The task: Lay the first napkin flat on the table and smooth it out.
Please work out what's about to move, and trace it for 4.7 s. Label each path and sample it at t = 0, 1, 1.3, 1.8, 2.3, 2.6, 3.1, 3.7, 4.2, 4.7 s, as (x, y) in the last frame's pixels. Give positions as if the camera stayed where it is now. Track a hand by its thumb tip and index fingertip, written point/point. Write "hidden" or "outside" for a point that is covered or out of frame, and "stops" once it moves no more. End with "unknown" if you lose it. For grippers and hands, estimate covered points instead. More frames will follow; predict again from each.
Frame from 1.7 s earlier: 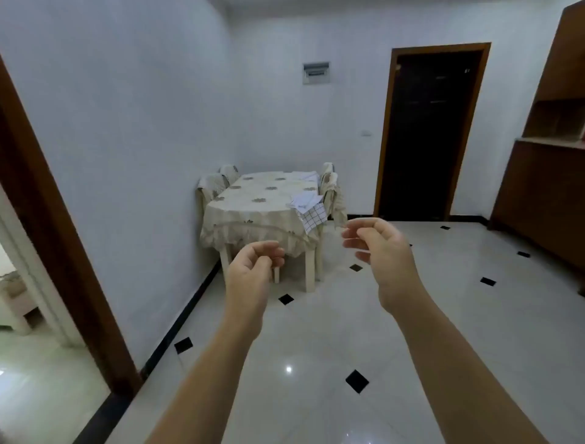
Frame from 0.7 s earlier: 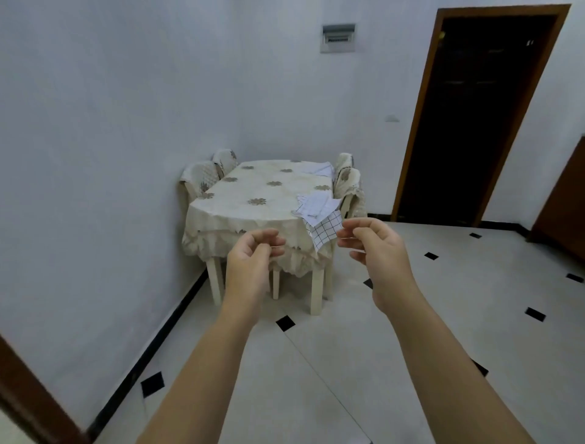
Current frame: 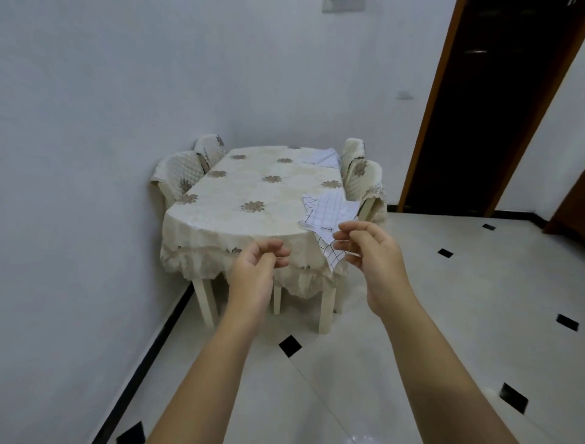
white napkin with black grid: (331, 212) (331, 212) (331, 212) (331, 212) (331, 212) (333, 212) (333, 209) (320, 197) (297, 189) (262, 184)
left hand: (270, 255)/(284, 243) (288, 185)/(295, 179) (282, 184)/(288, 180) (301, 194)/(305, 192) (314, 201)/(319, 201) (316, 204)/(320, 206) (316, 199)/(316, 199) (296, 184)/(301, 180) (267, 175)/(273, 169) (236, 166)/(241, 160)
right hand: (352, 236)/(340, 227) (322, 182)/(315, 178) (311, 181)/(306, 176) (321, 188)/(316, 184) (332, 195)/(328, 191) (331, 196)/(327, 193) (328, 193)/(324, 191) (310, 185)/(306, 183) (278, 175)/(276, 175) (248, 169)/(247, 169)

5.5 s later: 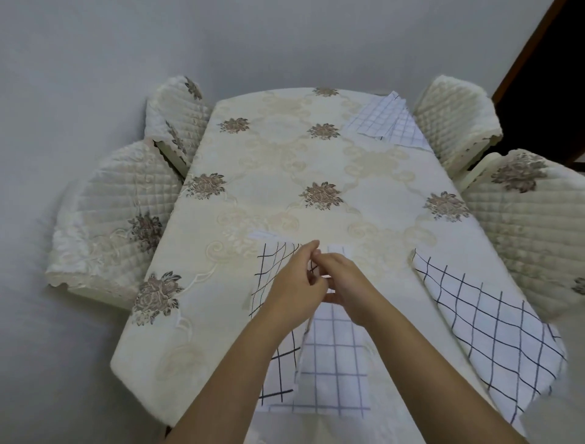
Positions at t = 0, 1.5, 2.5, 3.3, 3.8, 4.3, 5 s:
left hand: (320, 273)/(321, 234) (264, 337)/(241, 324) (270, 348)/(258, 334) (246, 319)/(243, 302) (246, 317)/(247, 302) (251, 326)/(250, 303) (252, 327)/(250, 302)
right hand: (308, 250)/(305, 263) (354, 318)/(363, 324) (338, 319)/(334, 306) (248, 301)/(254, 298) (251, 275)/(253, 261) (247, 270)/(252, 250) (247, 263)/(249, 244)

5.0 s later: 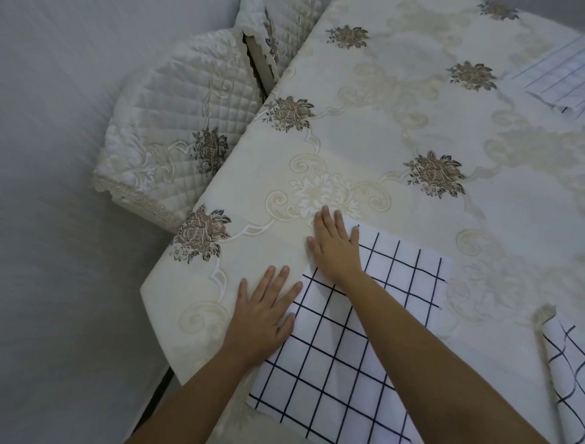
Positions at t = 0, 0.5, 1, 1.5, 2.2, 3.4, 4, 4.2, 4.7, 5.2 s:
white napkin with black grid: (355, 328) (355, 328) (355, 324) (357, 329) (387, 336) (266, 232) (265, 238) stops
left hand: (291, 313)/(298, 282) (291, 313)/(290, 287) (283, 340)/(271, 327) (287, 341)/(266, 318) (367, 321)/(366, 328) (309, 274)/(316, 264) (313, 295)/(305, 286) (313, 290)/(307, 281) (310, 298)/(308, 276) (317, 299)/(311, 265)
right hand: (309, 235)/(318, 210) (301, 291)/(299, 272) (308, 330)/(304, 311) (311, 332)/(306, 313) (362, 263)/(373, 269) (329, 228)/(321, 225) (329, 249)/(332, 254) (330, 250)/(331, 255) (312, 250)/(321, 242) (310, 247)/(329, 224)

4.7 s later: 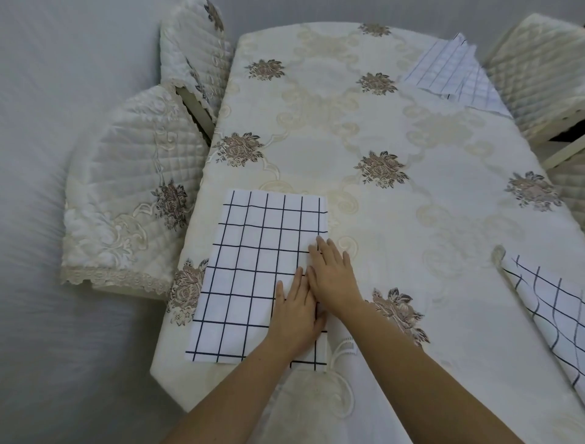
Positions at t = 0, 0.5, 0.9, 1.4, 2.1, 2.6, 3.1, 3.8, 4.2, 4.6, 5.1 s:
left hand: (325, 311)/(312, 292) (331, 310)/(311, 281) (327, 298)/(312, 275) (321, 296)/(311, 274) (331, 311)/(313, 277) (272, 319)/(264, 274) (249, 277)/(240, 258) (263, 244)/(260, 227) (248, 228)/(240, 216) (264, 212)/(264, 200) (242, 206)/(230, 186)
right hand: (311, 267)/(312, 256) (311, 265)/(315, 239) (311, 254)/(318, 227) (317, 221)/(324, 200) (334, 293)/(340, 261) (267, 292)/(265, 258) (309, 281)/(319, 261) (279, 248)/(283, 233) (299, 232)/(311, 218) (269, 218)/(272, 211) (316, 209)/(328, 190)

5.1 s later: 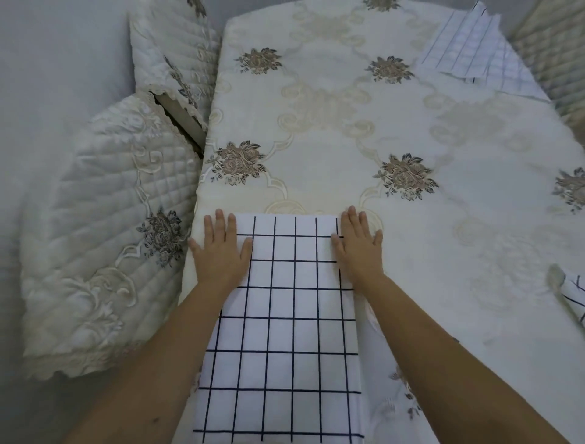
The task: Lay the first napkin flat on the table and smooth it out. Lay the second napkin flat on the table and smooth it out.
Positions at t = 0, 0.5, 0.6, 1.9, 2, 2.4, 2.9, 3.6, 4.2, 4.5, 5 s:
white napkin with black grid: (574, 295) (574, 295) (574, 295) (574, 295) (574, 295) (574, 295) (574, 295) (574, 295) (574, 295) (574, 295) outside
left hand: (247, 236)/(230, 211) (279, 299)/(275, 276) (273, 301)/(266, 275) (237, 352)/(224, 314) (253, 356)/(245, 321) (280, 369)/(272, 337) (238, 374)/(228, 338) (474, 392)/(497, 386) outside outside outside
right hand: (334, 234)/(346, 208) (287, 303)/(291, 282) (301, 299)/(306, 275) (336, 344)/(345, 303) (323, 348)/(335, 308) (312, 369)/(319, 332) (346, 372)/(351, 336) (515, 372)/(501, 360) outside outside outside

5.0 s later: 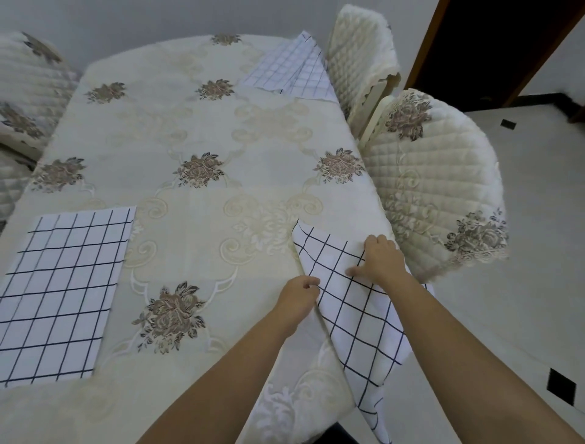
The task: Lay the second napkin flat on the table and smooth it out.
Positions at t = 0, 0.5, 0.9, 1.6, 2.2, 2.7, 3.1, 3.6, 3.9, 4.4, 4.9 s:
white napkin with black grid: (361, 307) (361, 302) (323, 264) (291, 259) (264, 215) (255, 174) (272, 263) (267, 275) stops
left hand: (315, 286)/(319, 277) (301, 262)/(307, 257) (235, 213)/(235, 211) (212, 268)/(238, 271) (146, 177)/(149, 183) (129, 183)/(130, 188) (197, 313)/(189, 328) (187, 319)/(181, 338) (186, 320)/(183, 336) (188, 328)/(184, 338) (185, 321)/(186, 332)
right hand: (344, 268)/(368, 245) (343, 252)/(365, 244) (295, 181)/(313, 179) (317, 138)/(315, 142) (340, 133)/(343, 138) (366, 105)/(359, 115) (359, 248)/(361, 266) (352, 253)/(366, 265) stops

